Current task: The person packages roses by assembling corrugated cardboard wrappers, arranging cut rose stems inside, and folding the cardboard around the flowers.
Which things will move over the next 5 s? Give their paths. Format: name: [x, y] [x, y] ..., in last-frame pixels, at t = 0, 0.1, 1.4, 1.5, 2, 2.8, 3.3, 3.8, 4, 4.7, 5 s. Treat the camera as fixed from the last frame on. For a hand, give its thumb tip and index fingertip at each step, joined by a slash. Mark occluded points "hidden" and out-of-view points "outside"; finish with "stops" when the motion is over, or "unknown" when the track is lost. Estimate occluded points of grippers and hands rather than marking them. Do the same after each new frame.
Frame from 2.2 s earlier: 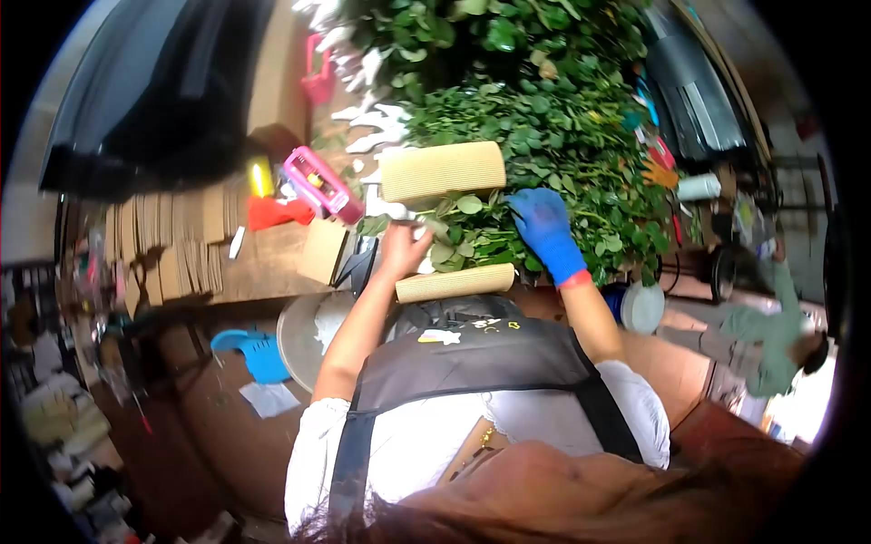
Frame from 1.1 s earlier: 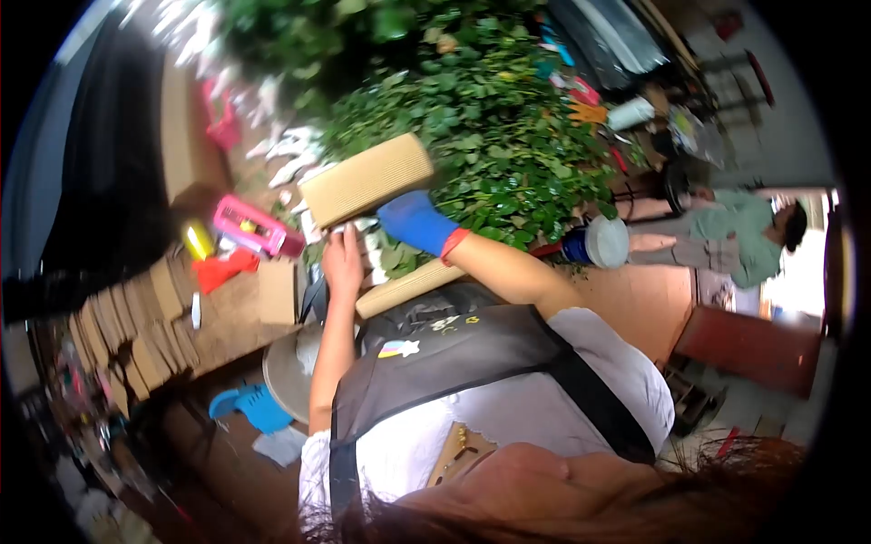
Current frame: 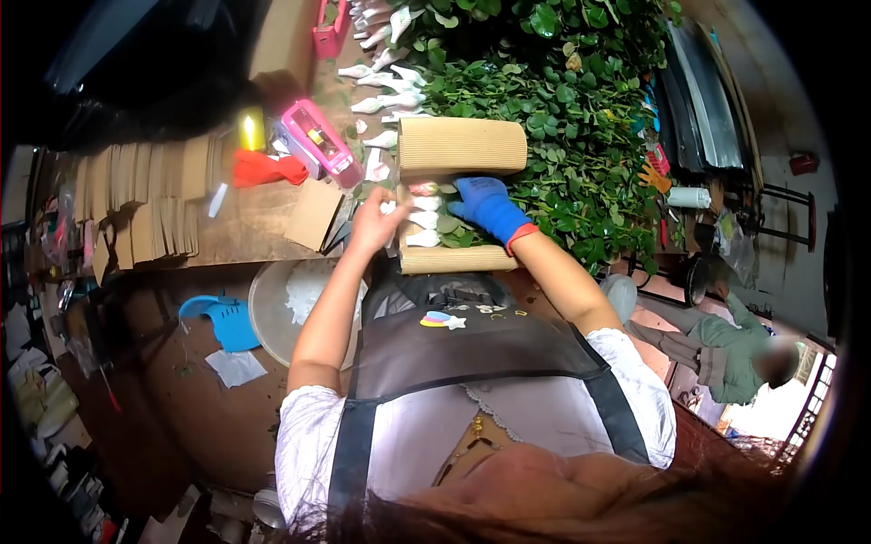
white mesh bud sleeves: [389, 207] [400, 204] [367, 238] [393, 235] [380, 244] hidden hidden hidden hidden hidden hidden
left hand: [403, 205]/[391, 205] [415, 204]/[402, 204] [384, 237]/[370, 243] [413, 239]/[396, 239] [374, 244]/[371, 253] [428, 247]/[409, 198] [427, 228]/[412, 193] [428, 229]/[413, 197] [427, 213]/[415, 200] [427, 210]/[410, 182] [425, 205]/[409, 176]
right hand: [447, 206]/[459, 190] [448, 207]/[459, 192] [451, 221]/[459, 203] [446, 238]/[451, 224] [455, 236]/[458, 233] [449, 223]/[455, 221] [447, 219]/[451, 218] [437, 211]/[443, 208] [446, 210]/[446, 202] [432, 199]/[439, 192] [435, 197]/[442, 189]

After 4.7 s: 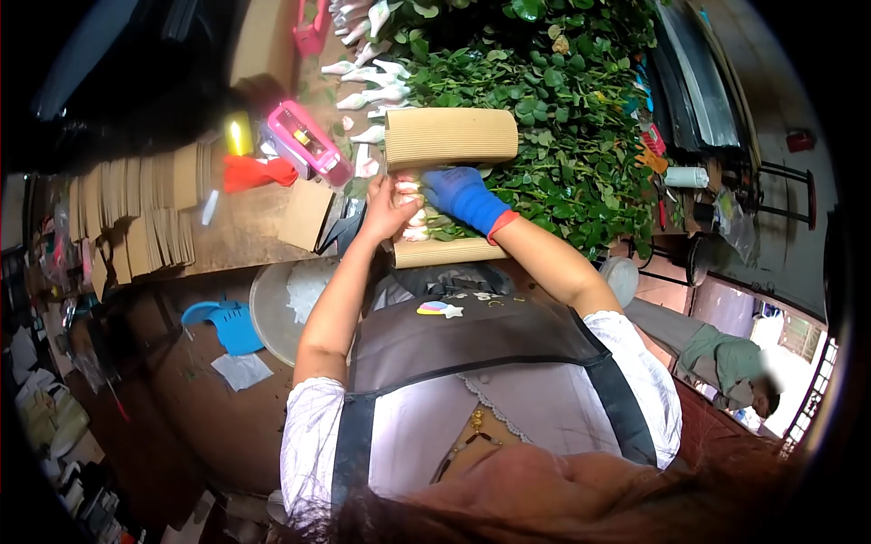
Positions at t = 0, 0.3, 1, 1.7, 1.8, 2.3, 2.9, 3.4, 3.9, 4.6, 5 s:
corrugated cardboard wrapper: [450, 174] [450, 174] [450, 174] [450, 174] [452, 174] [452, 198] [455, 205] [449, 193] stops
small cardboard square: [305, 215] [305, 215] [305, 215] [305, 215] [305, 215] [305, 215] [305, 215] [305, 215] [300, 217] [424, 207] [469, 197]
left hand: [418, 203]/[400, 176] [416, 199]/[399, 170] [417, 194]/[410, 183] [419, 194]/[408, 185] [420, 194]/[407, 185] [406, 194]/[395, 170] [439, 229]/[449, 186] [438, 213]/[451, 185] [439, 219]/[451, 185] [402, 219]/[409, 196] [426, 216]/[422, 212]
right hand: [423, 192]/[429, 184] [425, 189]/[432, 181] [420, 180]/[431, 179] [444, 172]/[436, 155] [509, 129]/[509, 110] [496, 206]/[481, 180] [462, 258]/[446, 229] [335, 243]/[315, 225] [316, 215]/[310, 214] [432, 211]/[457, 224] [461, 174]/[456, 162]

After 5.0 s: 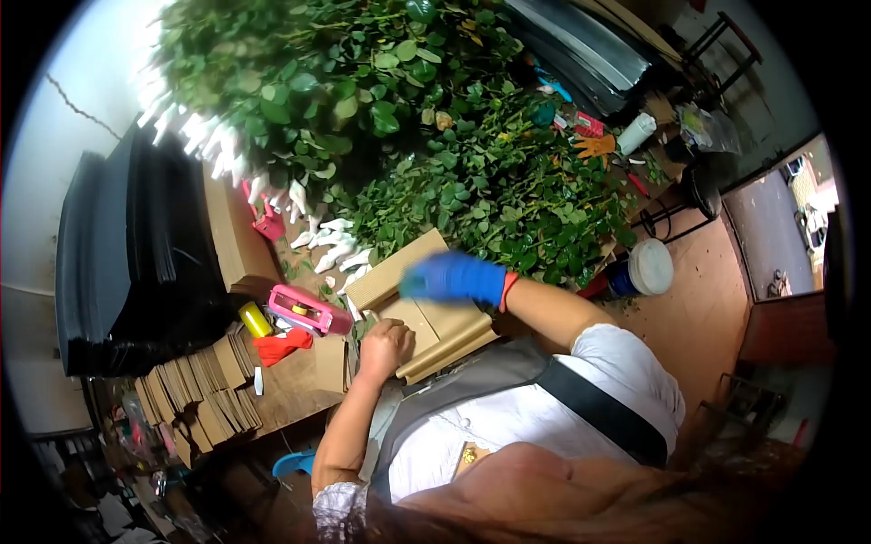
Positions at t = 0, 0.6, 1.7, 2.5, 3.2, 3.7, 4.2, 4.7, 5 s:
leafy rose stem: hidden [430, 176] [492, 289] [495, 295] [495, 295] hidden hidden hidden hidden
leafy rose stem: hidden hidden hidden [441, 197] [486, 289] [486, 289] hidden hidden hidden
leafy rose stem: hidden hidden hidden hidden [439, 206] [425, 180] [483, 279] [479, 284] hidden
left hand: [409, 333]/[404, 331] [410, 335]/[406, 329] [422, 349]/[392, 310] [420, 352]/[417, 337] [421, 351]/[414, 327] [419, 346]/[413, 327] [415, 334]/[385, 303] [413, 333]/[404, 315] [407, 325]/[400, 317]
right hand: [407, 294]/[405, 284] [470, 160]/[462, 148] [531, 271]/[517, 265] [485, 181]/[473, 172] [463, 203]/[458, 198] [466, 144]/[447, 132] [523, 255]/[512, 253] [451, 220]/[447, 214] [473, 210]/[453, 198]

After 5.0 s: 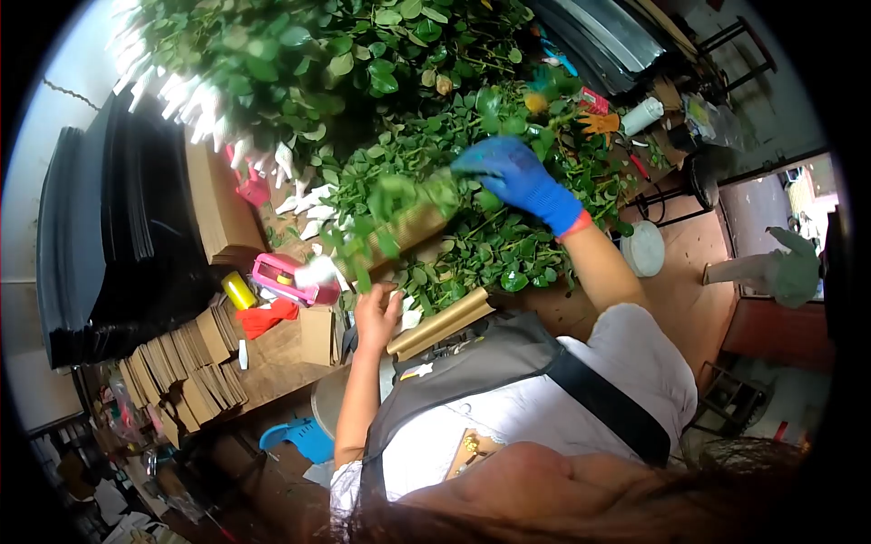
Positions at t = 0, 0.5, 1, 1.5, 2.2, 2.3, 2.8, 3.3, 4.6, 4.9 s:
leafy rose stem: [429, 193] [468, 240] [469, 243] hidden hidden hidden hidden hidden hidden hidden
leafy rose stem: hidden hidden hidden hidden hidden [417, 165] [399, 136] [399, 155] hidden hidden
leafy rose stem: hidden hidden hidden hidden hidden hidden hidden [429, 180] [448, 247] [434, 252]
left hand: [398, 297]/[391, 289] [399, 293]/[393, 277] [399, 294]/[386, 270] [400, 295]/[386, 273] [399, 295]/[386, 273] [400, 294]/[387, 272] [400, 294]/[386, 272] [399, 295]/[385, 273] [391, 286]/[384, 277] [393, 283]/[389, 279]
right hand: [476, 180]/[456, 166] [510, 223]/[501, 215] [438, 195]/[428, 188] [432, 138]/[418, 121] [461, 170]/[444, 160] [446, 145]/[435, 132] [459, 139]/[447, 118] [447, 167]/[442, 161] [482, 238]/[466, 223] [415, 270]/[414, 253]

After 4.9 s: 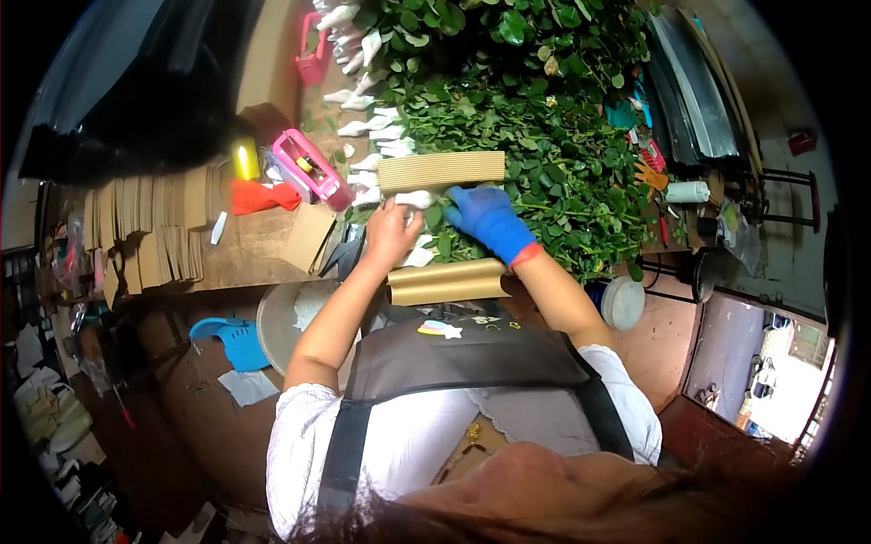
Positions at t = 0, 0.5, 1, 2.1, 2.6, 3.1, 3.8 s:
leafy rose stem: [490, 201] [487, 200] [486, 201] [468, 203] stops
white mesh bud sleeves: [412, 200] [398, 209] [369, 218] [371, 247] [389, 254] [331, 291] hidden
left hand: [422, 215]/[418, 210] [381, 215]/[381, 217] [378, 210]/[374, 211] [377, 237]/[381, 247] [404, 258]/[392, 255] [334, 292]/[325, 295] [399, 258]/[393, 208]
right hand: [448, 213]/[453, 196] [444, 207]/[449, 200] [439, 208]/[446, 195] [436, 236]/[447, 197] [437, 258]/[442, 250] stops

